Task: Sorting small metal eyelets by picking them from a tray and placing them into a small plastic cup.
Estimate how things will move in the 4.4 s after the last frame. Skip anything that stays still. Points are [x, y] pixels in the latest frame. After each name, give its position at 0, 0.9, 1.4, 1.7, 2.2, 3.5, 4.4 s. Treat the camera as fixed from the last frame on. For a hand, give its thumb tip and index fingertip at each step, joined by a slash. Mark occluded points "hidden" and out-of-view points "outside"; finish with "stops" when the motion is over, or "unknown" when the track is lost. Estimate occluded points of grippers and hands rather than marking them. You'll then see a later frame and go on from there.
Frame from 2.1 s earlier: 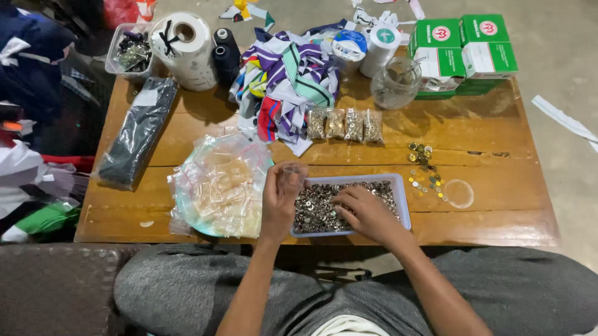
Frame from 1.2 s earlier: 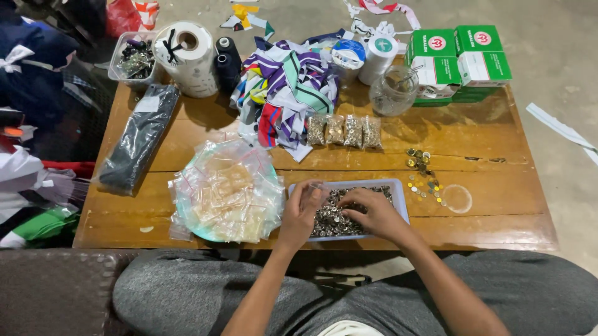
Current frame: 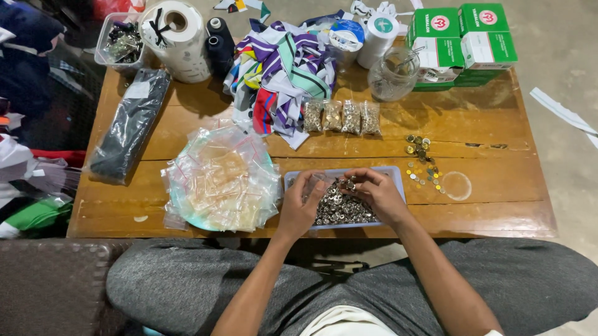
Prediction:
small clear plastic bag: [317, 185] [318, 187] [332, 191] [331, 188] [300, 180] [320, 189] [322, 187]
left hand: [323, 182]/[324, 174] [326, 185]/[326, 175] [337, 195]/[338, 179] [337, 195]/[332, 180] [315, 182]/[301, 159] [333, 193]/[325, 172] [334, 192]/[326, 172]
right hand: [354, 186]/[346, 172] [343, 193]/[340, 184] [344, 189]/[343, 179] [345, 183]/[344, 171] [324, 210]/[318, 201] [345, 190]/[343, 177] [345, 191]/[341, 180]

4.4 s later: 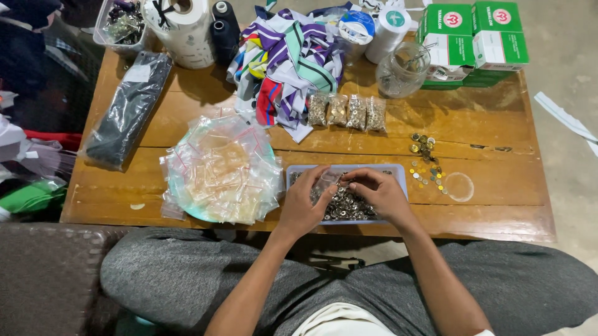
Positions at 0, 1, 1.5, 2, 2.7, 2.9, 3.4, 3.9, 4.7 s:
small clear plastic bag: [326, 183] [335, 189] [340, 186] [345, 185] [344, 187] [345, 190] [326, 188] [294, 174] [304, 174]
left hand: [338, 188]/[331, 167] [339, 199]/[339, 174] [345, 205]/[340, 168] [337, 194]/[341, 182] [336, 196]/[336, 182] [341, 203]/[339, 185] [342, 200]/[331, 171] [302, 170]/[298, 152] [316, 177]/[312, 158]
right hand: [349, 188]/[345, 176] [352, 179]/[343, 174] [356, 186]/[349, 180] [363, 179]/[357, 175] [357, 184]/[356, 179] [356, 185]/[357, 179] [347, 198]/[336, 189] [311, 211]/[307, 201] [359, 196]/[348, 187]

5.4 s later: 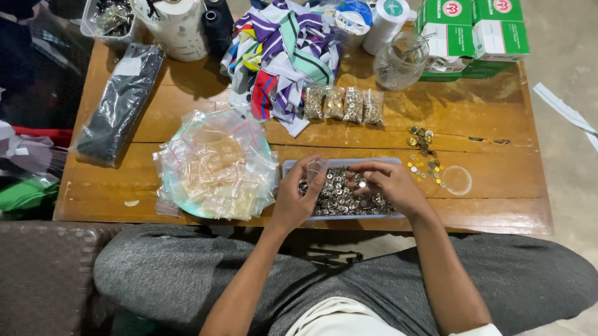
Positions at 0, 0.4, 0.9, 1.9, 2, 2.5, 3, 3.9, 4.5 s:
small clear plastic bag: [314, 174] [316, 174] [323, 180] [311, 175] [311, 174] [311, 176] [321, 179] [321, 180] [328, 186]
left hand: [324, 177]/[320, 157] [325, 178]/[324, 160] [334, 187]/[331, 168] [318, 179]/[317, 159] [321, 181]/[316, 161] [320, 177]/[318, 160] [333, 186]/[325, 165] [330, 182]/[326, 169] [337, 190]/[330, 173]
right hand: [364, 175]/[351, 168] [353, 183]/[348, 173] [357, 178]/[354, 168] [354, 180]/[353, 172] [360, 179]/[358, 169] [338, 182]/[339, 175] [349, 177]/[347, 172] [338, 179]/[345, 179] [349, 173]/[344, 170]

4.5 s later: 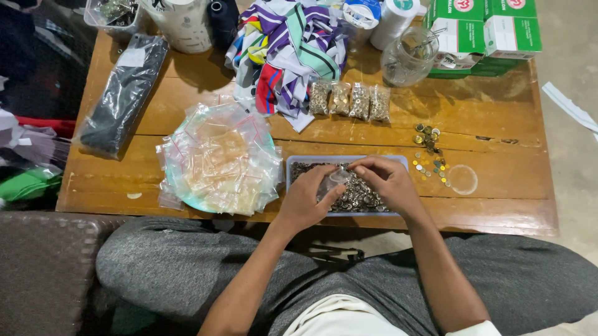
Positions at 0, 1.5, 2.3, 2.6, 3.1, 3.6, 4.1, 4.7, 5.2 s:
small clear plastic bag: [334, 182] [332, 187] [334, 188] [336, 190] [330, 185] [337, 187] [345, 189] [337, 188] [331, 182]
left hand: [343, 187]/[336, 170] [350, 195]/[344, 175] [351, 197]/[343, 178] [354, 198]/[343, 178] [349, 194]/[337, 175] [353, 196]/[341, 175] [349, 201]/[345, 176] [350, 198]/[341, 176] [348, 183]/[334, 167]
right hand: [356, 170]/[350, 167] [363, 194]/[369, 171] [358, 181]/[353, 168] [355, 182]/[353, 171] [352, 187]/[353, 181] [367, 179]/[361, 166] [359, 186]/[352, 174] [370, 181]/[368, 169] [341, 197]/[344, 169]

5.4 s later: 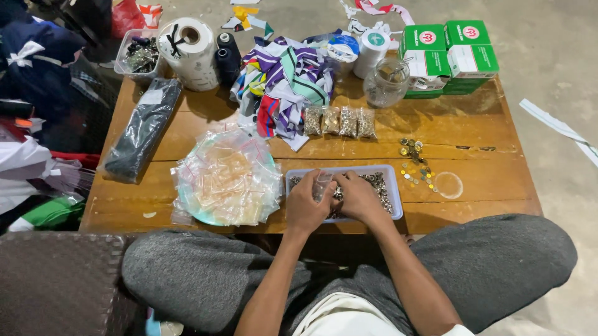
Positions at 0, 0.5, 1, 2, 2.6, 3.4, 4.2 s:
right hand: [332, 203]/[333, 181] [334, 194]/[332, 183] [331, 197]/[333, 190] [330, 192]/[339, 188] [331, 184]/[329, 176] [368, 160]/[340, 167] [355, 177]/[344, 169]

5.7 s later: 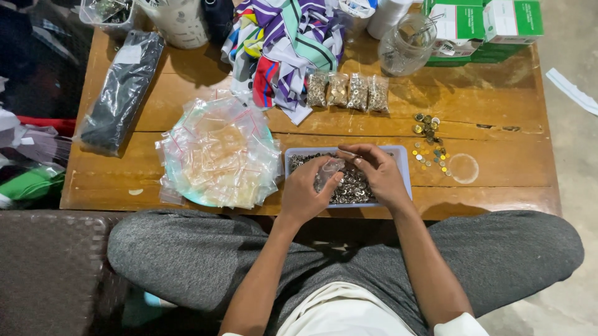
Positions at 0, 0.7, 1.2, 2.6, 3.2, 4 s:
right hand: [352, 161]/[347, 149] [359, 159]/[360, 145] [360, 164]/[357, 153] [344, 180]/[342, 167] [359, 166]/[355, 153] [351, 179]/[349, 155]

